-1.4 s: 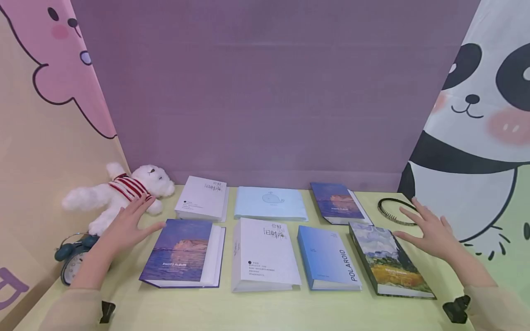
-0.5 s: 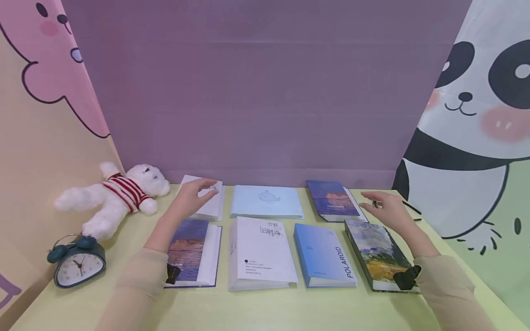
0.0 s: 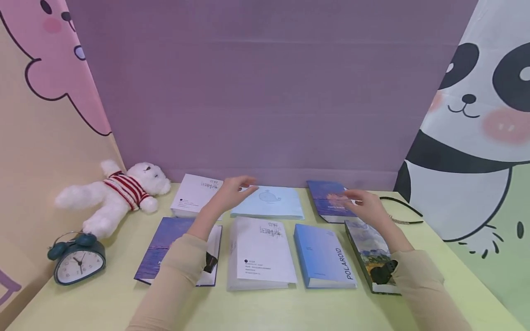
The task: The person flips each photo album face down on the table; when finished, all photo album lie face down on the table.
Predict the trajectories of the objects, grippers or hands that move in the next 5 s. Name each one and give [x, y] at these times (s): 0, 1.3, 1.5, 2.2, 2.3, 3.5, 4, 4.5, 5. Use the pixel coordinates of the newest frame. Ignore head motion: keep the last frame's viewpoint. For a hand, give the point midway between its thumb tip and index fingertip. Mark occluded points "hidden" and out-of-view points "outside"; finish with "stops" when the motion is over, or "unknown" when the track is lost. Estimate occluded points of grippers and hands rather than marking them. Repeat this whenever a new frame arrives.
small purple sunset photo album: [333, 200] [333, 200] [333, 200] [328, 202] [328, 202] [327, 194] [324, 190] [325, 188] [328, 187]
left hand: [267, 184] [320, 194] [324, 198] [321, 207] [322, 210] [322, 198] [326, 198] [328, 192] [331, 194]
right hand: [350, 196] [334, 204] [335, 206] [334, 213] [334, 213] [332, 199] [333, 191] [333, 180] [341, 181]

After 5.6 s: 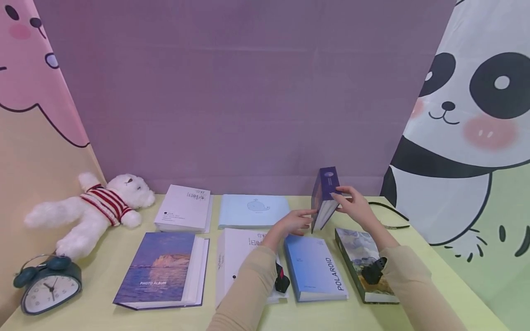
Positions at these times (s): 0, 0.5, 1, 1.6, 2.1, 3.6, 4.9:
small purple sunset photo album: [325, 199] [326, 202] [326, 206] stops
left hand: [323, 213] [323, 218] [321, 220] [320, 226] [323, 222] [276, 193] [234, 208]
right hand: [342, 190] [350, 198] [355, 209] [354, 211] [354, 218] [306, 195] [253, 205]

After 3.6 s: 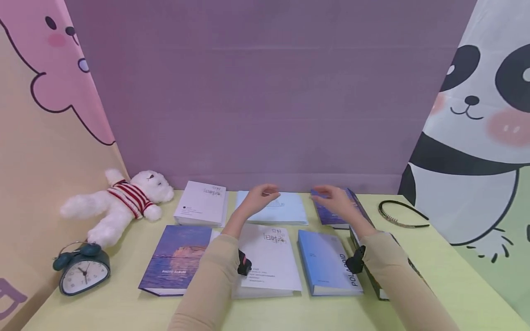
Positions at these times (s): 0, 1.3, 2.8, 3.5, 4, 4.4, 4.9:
left hand: [290, 190] [248, 204] [245, 199] [239, 197] [242, 190] [246, 189] [256, 198]
right hand: [320, 192] [267, 202] [262, 209] [255, 211] [256, 200] [259, 191] [261, 185]

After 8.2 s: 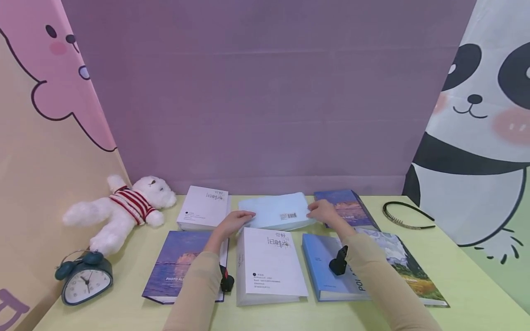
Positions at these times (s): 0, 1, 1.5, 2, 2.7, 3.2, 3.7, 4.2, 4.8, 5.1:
left hand: [265, 213] [260, 215] [260, 213] [251, 204] [229, 195] [205, 196] [198, 204] [197, 213] [196, 208] [197, 204]
right hand: [316, 210] [313, 217] [311, 215] [305, 202] [267, 197] [240, 204] [234, 213] [233, 221] stops

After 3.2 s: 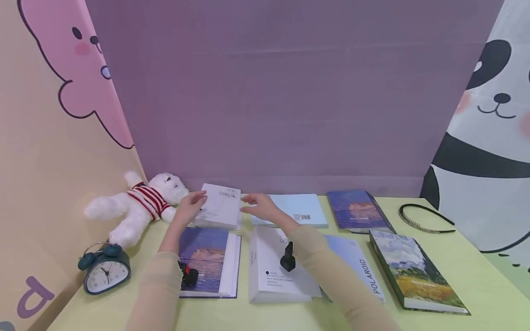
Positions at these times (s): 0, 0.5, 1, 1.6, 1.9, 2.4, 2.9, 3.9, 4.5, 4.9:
small white photo album: [219, 205] [219, 205] [217, 205] [217, 203] [218, 200] [217, 199] [219, 198] [220, 194] [228, 195] [238, 196]
left hand: [218, 193] [211, 202] [210, 210] [209, 205] [210, 201] [209, 198] [212, 196] [221, 192] [229, 196] [236, 201]
right hand: [253, 203] [246, 211] [245, 220] [244, 222] [244, 222] [239, 210] [229, 202] [234, 190] [242, 195] [250, 191]

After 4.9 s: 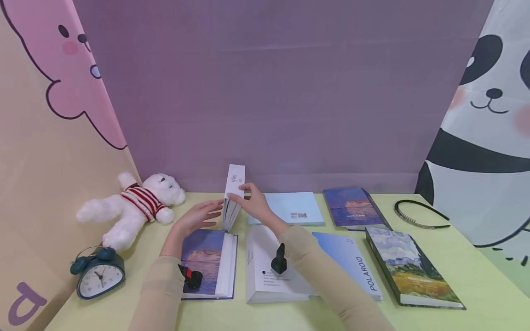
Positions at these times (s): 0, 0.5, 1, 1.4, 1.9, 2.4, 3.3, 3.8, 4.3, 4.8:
small white photo album: [234, 196] [231, 199] [223, 203] [218, 207] stops
left hand: [232, 201] [232, 206] [226, 209] [223, 211] [223, 212] [225, 216] [228, 211] [243, 204] [272, 209] [308, 225]
right hand: [246, 191] [248, 197] [244, 202] [240, 205] [239, 213] [237, 215] [250, 207] [277, 202] [304, 211] [333, 220]

